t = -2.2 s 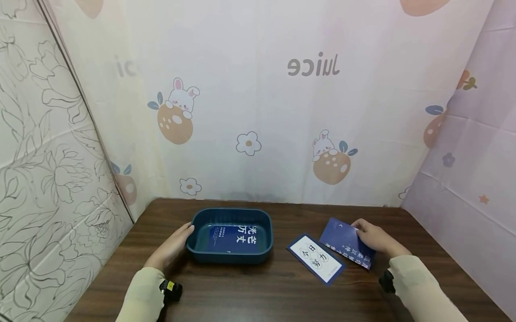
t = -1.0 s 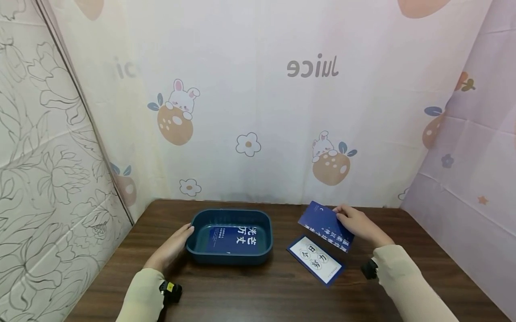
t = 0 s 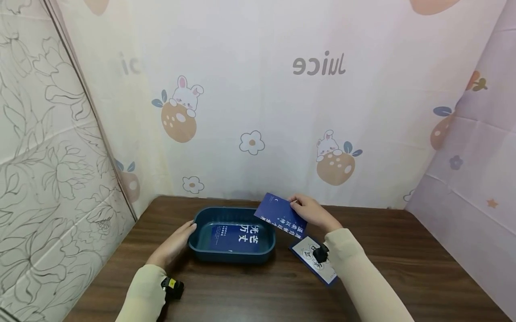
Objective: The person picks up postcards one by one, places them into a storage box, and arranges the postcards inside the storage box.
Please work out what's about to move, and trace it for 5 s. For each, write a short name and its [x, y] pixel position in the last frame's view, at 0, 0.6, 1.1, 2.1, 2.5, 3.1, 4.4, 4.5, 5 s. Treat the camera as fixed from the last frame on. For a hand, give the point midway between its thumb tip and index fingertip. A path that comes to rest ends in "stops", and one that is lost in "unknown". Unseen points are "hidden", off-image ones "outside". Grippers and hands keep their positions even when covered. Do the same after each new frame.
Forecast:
dark blue postcard with moon and white text: [281, 216] [258, 214] [245, 223] [234, 234] [234, 236] [233, 236] [231, 241] stops
right hand: [298, 204] [272, 202] [257, 207] [244, 218] [245, 222] [240, 223] [264, 211] [268, 210] [287, 218]

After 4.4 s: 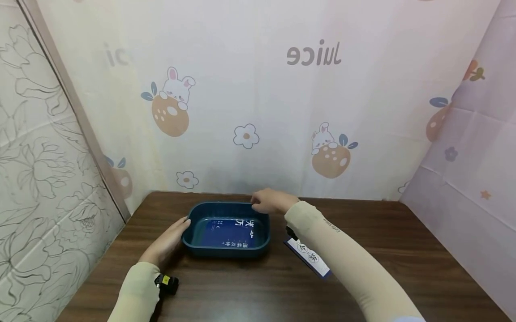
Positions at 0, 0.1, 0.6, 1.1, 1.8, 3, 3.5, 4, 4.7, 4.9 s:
white postcard with blue border: [311, 256] [311, 256] [311, 256] [311, 256] [311, 256] [312, 250] [307, 240] [308, 233] [307, 216] [304, 213]
right hand: [259, 206] [263, 205] [282, 213] [314, 230] [330, 252] [326, 249] [324, 236] [326, 222] [327, 207] [324, 204]

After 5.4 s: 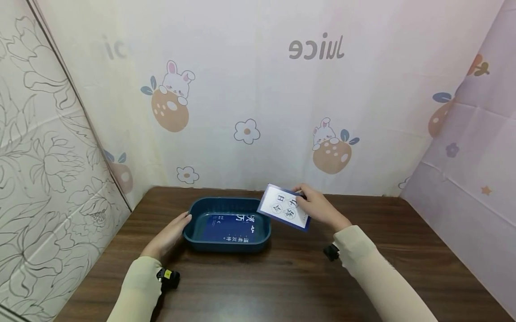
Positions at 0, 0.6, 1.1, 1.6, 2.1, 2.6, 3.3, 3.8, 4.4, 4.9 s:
white postcard with blue border: [285, 207] [251, 208] [236, 215] [231, 222] [229, 224] [229, 226] [232, 233] stops
right hand: [302, 196] [266, 196] [249, 200] [242, 207] [242, 211] [242, 211] [248, 209] [267, 202] [276, 209] [274, 215]

